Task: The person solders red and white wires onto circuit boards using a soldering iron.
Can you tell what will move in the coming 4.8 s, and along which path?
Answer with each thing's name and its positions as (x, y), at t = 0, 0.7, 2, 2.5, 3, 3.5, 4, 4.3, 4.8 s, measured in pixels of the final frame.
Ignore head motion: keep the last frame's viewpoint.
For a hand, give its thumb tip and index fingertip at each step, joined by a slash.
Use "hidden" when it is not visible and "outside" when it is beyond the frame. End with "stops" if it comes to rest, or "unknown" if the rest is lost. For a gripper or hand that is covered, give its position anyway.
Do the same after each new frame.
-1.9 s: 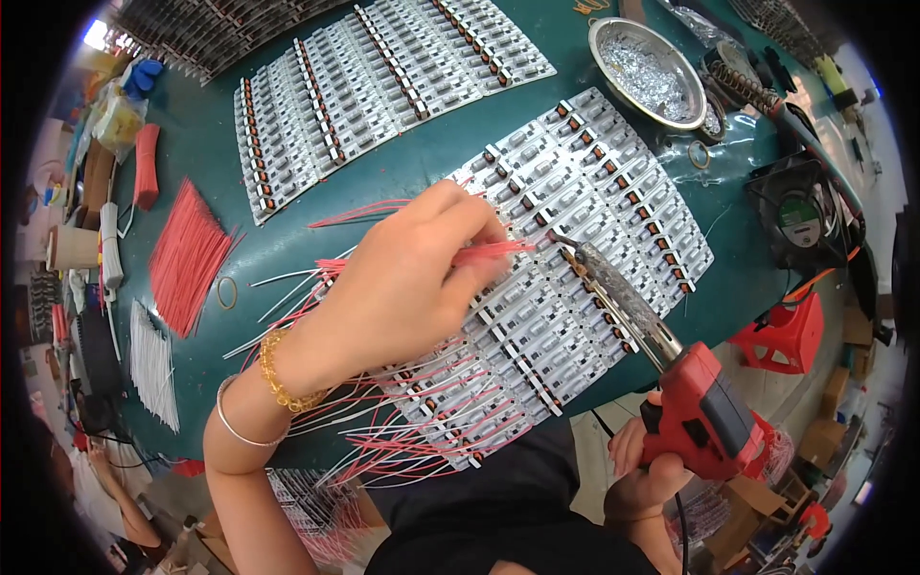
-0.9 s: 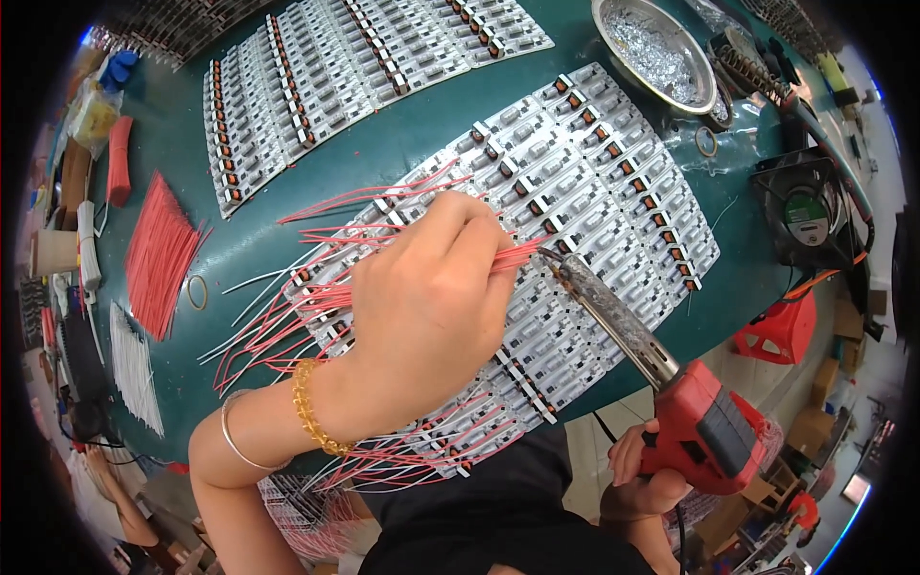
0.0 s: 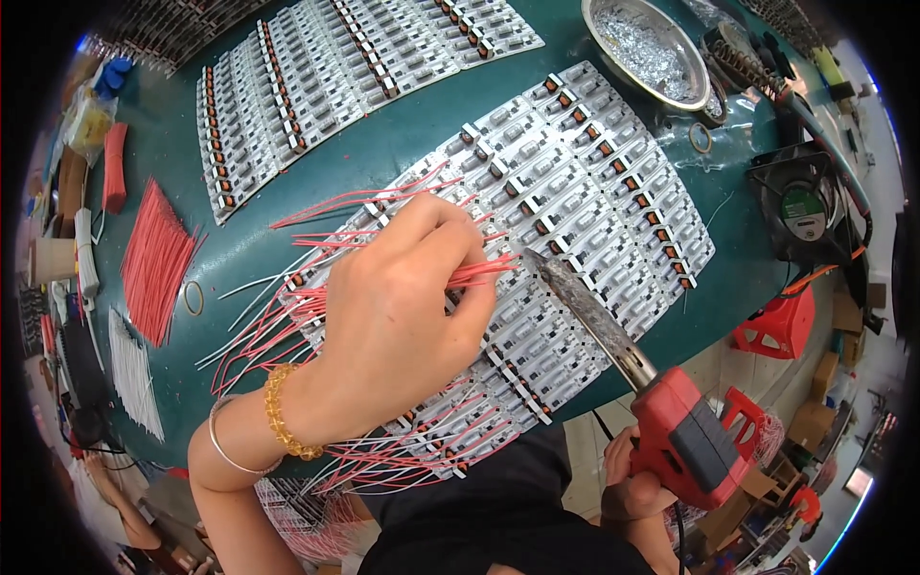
red soldering gun: (671, 407) (704, 414) (682, 396) (689, 398) (699, 402) (713, 406) (698, 418) (690, 415) (688, 419)
bunch of red wires: (463, 275) (471, 293) (486, 289) (489, 289) (489, 288) (480, 284) (512, 300) stops
left hand: (479, 274)/(468, 269) (496, 285)/(483, 283) (497, 286)/(491, 283) (497, 288)/(492, 282) (496, 287)/(487, 282) (507, 293)/(507, 282) (513, 309)/(500, 301) stops
right hand: (669, 469)/(633, 414) (688, 498)/(658, 406) (670, 484)/(649, 398) (674, 486)/(655, 401) (688, 491)/(661, 406) (704, 489)/(668, 406) (689, 499)/(657, 418) (681, 493)/(651, 427) (672, 501)/(655, 416)

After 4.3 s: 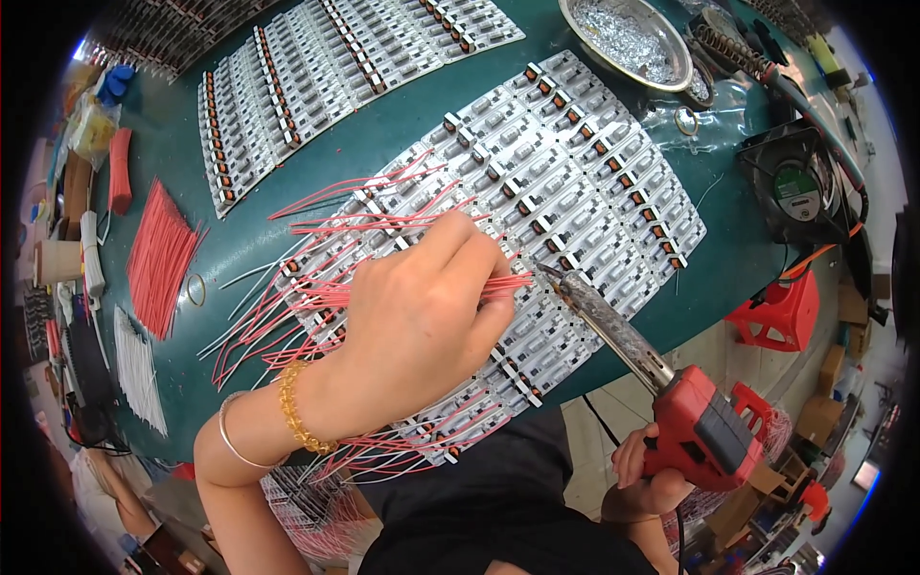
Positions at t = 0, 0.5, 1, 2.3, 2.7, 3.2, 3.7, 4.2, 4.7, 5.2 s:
red soldering gun: (689, 402) (686, 406) (701, 413) (687, 421) (697, 419) (704, 427) (686, 433) (693, 434) (677, 443) (686, 438)
bunch of red wires: (492, 286) (492, 286) (488, 292) (515, 297) (491, 297) (533, 318) (537, 309) (537, 310) (541, 304) (540, 303)
left hand: (495, 290)/(483, 284) (496, 290)/(482, 285) (501, 298)/(492, 288) (513, 294)/(506, 294) (492, 302)/(495, 293) (528, 326)/(513, 320) (529, 318)/(512, 320) (531, 315)/(517, 317) (520, 307)/(516, 312) (522, 308)/(515, 315)
right hand: (680, 483)/(649, 416) (670, 492)/(653, 405) (685, 492)/(661, 407) (670, 500)/(653, 414) (676, 504)/(650, 412) (687, 504)/(663, 422) (672, 512)/(650, 435) (668, 514)/(646, 438) (668, 490)/(636, 456) (665, 508)/(653, 427)

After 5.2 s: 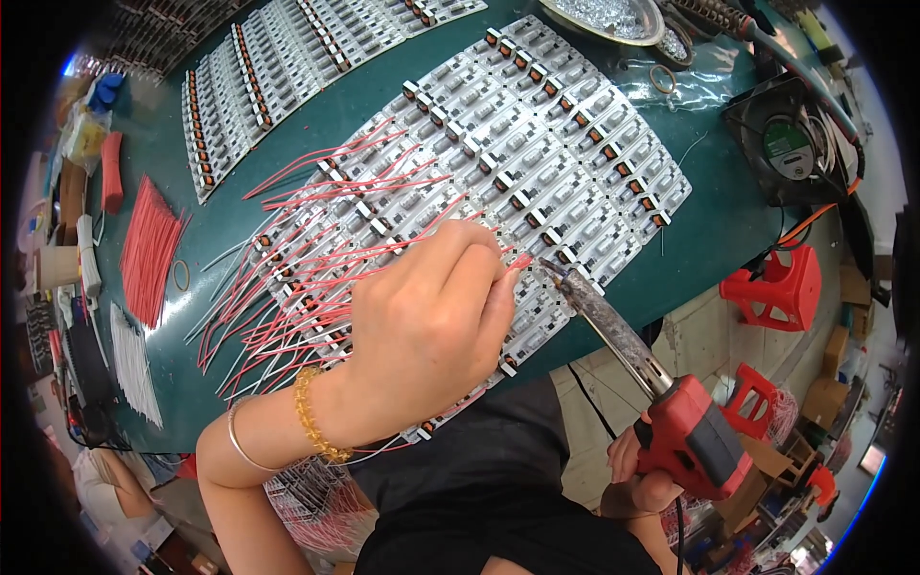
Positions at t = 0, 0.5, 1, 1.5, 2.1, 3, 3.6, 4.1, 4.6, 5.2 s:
red soldering gun: (684, 413) (666, 420) (682, 419) (696, 422) (690, 426) (681, 431) (682, 431) (692, 436) (687, 442) (687, 444)
bunch of red wires: (513, 266) (510, 264) (514, 264) (525, 288) (522, 299) (519, 315) (522, 312) (526, 313) (553, 321) (552, 319)
left hand: (495, 272)/(487, 279) (493, 270)/(486, 277) (500, 273)/(487, 276) (513, 296)/(494, 307) unknown
right hand: (664, 490)/(649, 403) (649, 482)/(625, 429) (642, 482)/(641, 413) (673, 505)/(651, 405) (652, 504)/(637, 432) (663, 503)/(639, 464) (649, 502)/(649, 449) (667, 511)/(645, 419) (670, 510)/(642, 461) (664, 506)/(638, 482)

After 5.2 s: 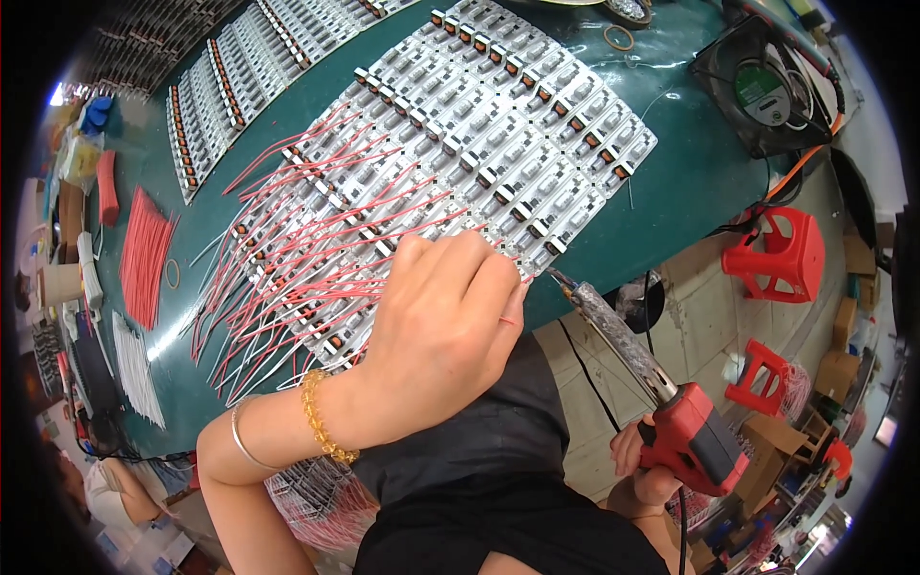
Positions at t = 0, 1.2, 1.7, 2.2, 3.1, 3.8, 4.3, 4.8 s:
red soldering gun: (687, 417) (674, 405) (681, 412) (828, 194) (839, 108) (801, 151) (771, 149) (619, 127)
bunch of red wires: (522, 283) (506, 262) (507, 263) hidden hidden hidden hidden hidden
bunch of white wires: hidden hidden hidden hidden (117, 355) (113, 377) (116, 392) (207, 217)
left hand: (507, 294)/(496, 297) (500, 274)/(480, 273) (499, 273)/(477, 274) (394, 255)/(363, 263) (140, 354)/(127, 338) (113, 384)/(115, 374) (106, 381)/(110, 367) (223, 201)/(226, 223)
right hand: (665, 486)/(638, 461) (645, 482)/(644, 428) (652, 487)/(628, 453) (785, 266)/(773, 184) (855, 169)/(809, 165) (815, 262)/(761, 169) (763, 279)/(719, 172) (668, 293)/(594, 182)

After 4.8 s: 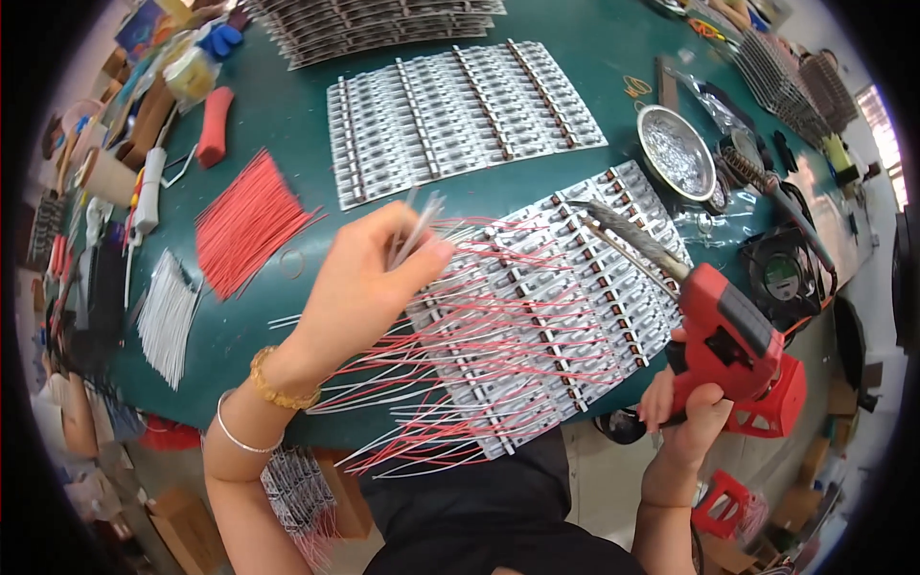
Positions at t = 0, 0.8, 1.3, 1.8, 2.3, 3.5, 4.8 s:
red soldering gun: (712, 306) (683, 280) (693, 293) (705, 304) (691, 306) (697, 331) (689, 334)
bunch of white wires: (410, 241) (513, 205) (503, 187) (493, 167) (526, 216) (516, 182) (544, 240)
left hand: (442, 240)/(424, 256) (530, 213)/(505, 215) unknown
right hand: (718, 394)/(680, 327) (699, 348)/(661, 329) (690, 369)/(669, 321) (703, 383)/(676, 330) (692, 388)/(663, 341) (688, 410)/(665, 354) (669, 410)/(659, 371)

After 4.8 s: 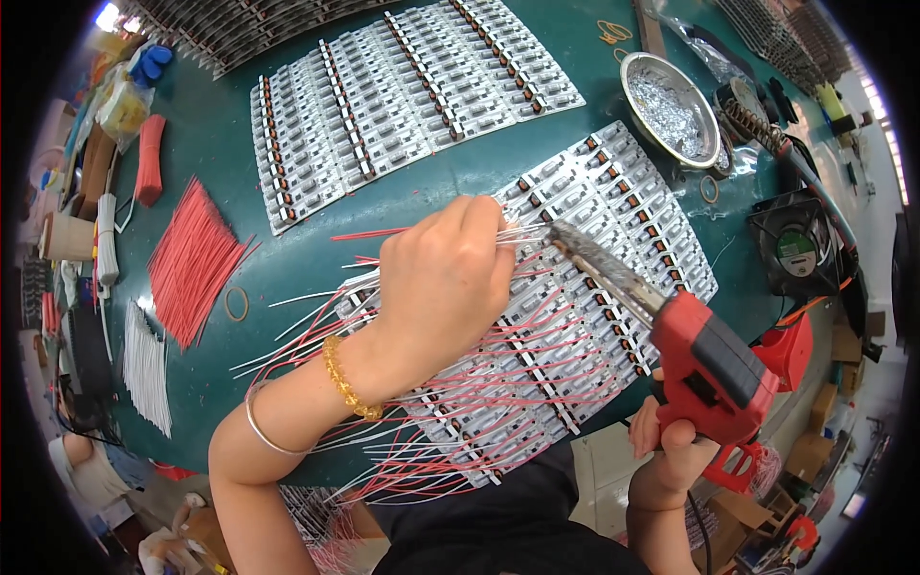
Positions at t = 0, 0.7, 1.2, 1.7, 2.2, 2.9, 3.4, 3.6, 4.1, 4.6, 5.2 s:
red soldering gun: (690, 333) (712, 355) (678, 345) (692, 347) (683, 342) (685, 352) (713, 372) (696, 369) (684, 367) (696, 375) (695, 381)
bunch of white wires: (503, 236) (498, 260) (496, 254) (500, 256) (498, 254) (501, 257) (489, 268) (503, 270) (516, 276) (511, 275) (507, 294)
left hand: (500, 239)/(488, 239) (516, 253)/(492, 259) (517, 249)/(491, 253) (519, 249)/(493, 253) (513, 242)/(489, 248) (516, 247)/(494, 253) (516, 250)/(490, 259) (525, 263)/(504, 268) (527, 267)/(503, 277) (525, 266)/(505, 274) (526, 288)/(516, 285)
right hand: (666, 435)/(656, 371) (702, 455)/(671, 369) (660, 441)/(652, 385) (658, 448)/(665, 379) (676, 442)/(651, 374) (651, 452)/(658, 377) (703, 463)/(670, 383) (693, 464)/(661, 387) (658, 459)/(650, 402) (682, 471)/(658, 390) (693, 471)/(657, 413)

